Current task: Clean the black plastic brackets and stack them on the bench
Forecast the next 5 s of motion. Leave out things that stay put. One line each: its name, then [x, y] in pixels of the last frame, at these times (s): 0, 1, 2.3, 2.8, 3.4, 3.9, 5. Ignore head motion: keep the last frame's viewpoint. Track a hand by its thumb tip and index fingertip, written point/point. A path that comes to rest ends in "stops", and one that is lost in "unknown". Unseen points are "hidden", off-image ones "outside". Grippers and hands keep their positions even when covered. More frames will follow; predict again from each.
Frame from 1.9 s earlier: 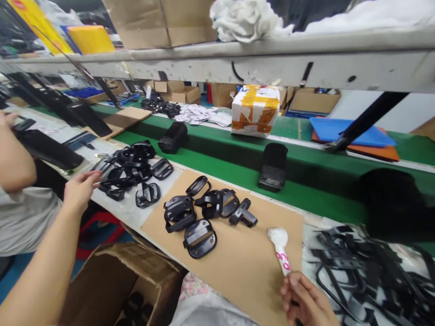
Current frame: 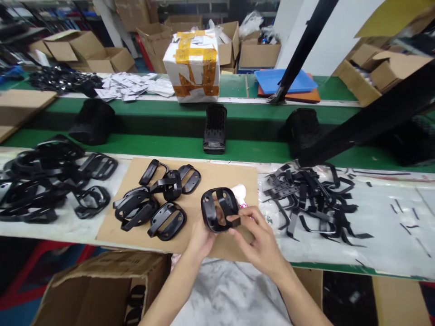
black plastic bracket with handle: [220, 209] [220, 216] [244, 234] [250, 241] [246, 237] [251, 236] [265, 237]
black U-shaped strip: [232, 218] [228, 228] hidden hidden hidden hidden hidden
left hand: [217, 209]/[217, 205] [214, 203]/[219, 205] [228, 213]/[233, 224] [230, 220]/[235, 235] [228, 212]/[231, 232] [230, 219]/[239, 232] [241, 258]/[237, 233]
right hand: [236, 228]/[230, 222] [237, 238]/[224, 233] [241, 249]/[245, 204] [248, 254]/[242, 212] [241, 245]/[239, 208] [247, 245]/[242, 207] [262, 258]/[255, 202]

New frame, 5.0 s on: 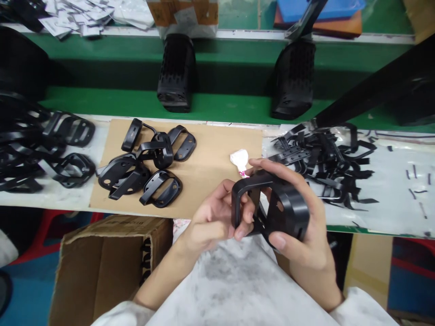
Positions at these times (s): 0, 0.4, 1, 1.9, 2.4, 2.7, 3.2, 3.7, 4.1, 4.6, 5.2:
black plastic bracket with handle: [275, 208] [273, 199] [215, 220] [237, 232] [239, 233] [231, 235] [235, 238] [260, 215] [266, 186] [258, 182] [252, 197]
left hand: [242, 231]/[239, 202] [244, 212]/[239, 191] unknown
right hand: [272, 236]/[266, 166] [255, 218]/[265, 162] [240, 207]/[241, 181] [235, 207]/[230, 200] [231, 208]/[229, 209] [232, 208]/[223, 199] [237, 210]/[233, 203] unknown

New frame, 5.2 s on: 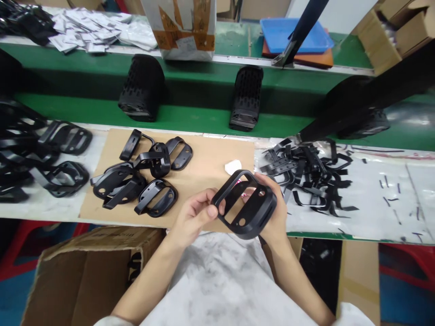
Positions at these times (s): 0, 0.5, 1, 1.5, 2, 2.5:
black plastic bracket with handle: [245, 205] [258, 221] [262, 222] [246, 217] [241, 236] [253, 222]
left hand: [216, 209]/[219, 213] [234, 248]/[230, 243] [244, 254]/[237, 247] [218, 214]/[218, 221] [225, 208]/[234, 197] [228, 205]/[236, 197]
right hand: [246, 196]/[253, 180] [251, 194]/[251, 186] [251, 193]/[250, 186] [237, 194]/[236, 191] [227, 212]/[227, 208] unknown

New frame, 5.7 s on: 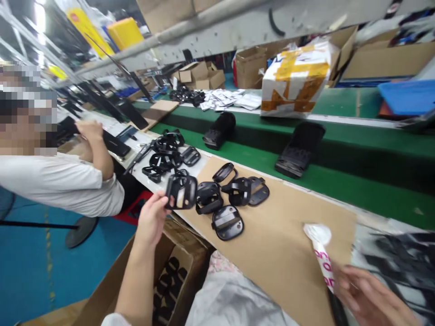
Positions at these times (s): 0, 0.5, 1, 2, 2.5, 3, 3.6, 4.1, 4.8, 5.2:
mallet with white wrapped head: [328, 274] [324, 264] [322, 256] [332, 283] stops
black plastic bracket with handle: [181, 192] [124, 162] [138, 144] hidden hidden hidden hidden hidden hidden hidden
black plastic bracket with handle: [237, 191] [237, 191] [237, 191] [294, 196] [289, 227] [285, 257] [305, 274] [317, 272] [337, 281] [350, 271]
black U-shaped strip: hidden hidden hidden [374, 304] [373, 287] [346, 308] [301, 268] [299, 258] [309, 259] [322, 256]
left hand: [168, 199]/[167, 200] [130, 164]/[126, 165] unknown

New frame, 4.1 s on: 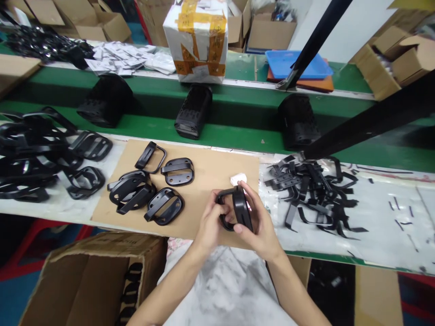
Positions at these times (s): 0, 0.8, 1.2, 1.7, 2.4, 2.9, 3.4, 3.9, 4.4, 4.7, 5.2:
mallet with white wrapped head: [239, 181] [239, 181] [239, 181] [239, 181] [239, 181] [257, 203] [250, 214] [254, 212] [249, 214] [252, 213] [264, 194]
black plastic bracket with handle: [238, 210] [248, 209] [255, 199] [232, 210] [222, 192] [223, 187] [232, 183] [233, 183] [232, 183] [232, 184] [233, 180]
black U-shaped strip: [222, 208] [226, 206] [235, 198] hidden hidden hidden hidden hidden hidden hidden hidden
left hand: [229, 204]/[226, 200] [225, 188]/[227, 206] [239, 204]/[243, 205] unknown
right hand: [235, 226]/[243, 184] [251, 222]/[248, 184] [258, 207]/[258, 174] [224, 224]/[225, 189] [230, 217]/[236, 187] [258, 211]/[257, 208] [253, 219]/[247, 225] [259, 221]/[253, 219] [252, 223]/[248, 226] [257, 223]/[250, 224] [249, 214]/[255, 201]

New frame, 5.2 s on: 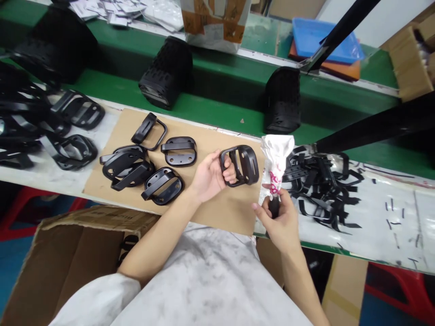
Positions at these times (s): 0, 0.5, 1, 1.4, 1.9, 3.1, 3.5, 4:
mallet with white wrapped head: [275, 184] [289, 183] [283, 190] [282, 193] [259, 195] [254, 198] [259, 199] [252, 200]
black plastic bracket with handle: [240, 166] [252, 178] [248, 184] [242, 189] [233, 159] [238, 165] stops
left hand: [221, 145]/[226, 166] [226, 167]/[236, 171] [248, 218]/[240, 214] [245, 225]/[233, 225] [223, 159]/[218, 170] [229, 164]/[223, 169] [229, 168]/[223, 174] [228, 169]/[223, 172]
right hand: [253, 202]/[261, 190] [255, 202]/[262, 208] [254, 207]/[257, 205] [248, 212]/[257, 214] [258, 205]/[250, 203] [252, 207]/[247, 196] [260, 207]/[254, 195] [254, 210]/[249, 206]

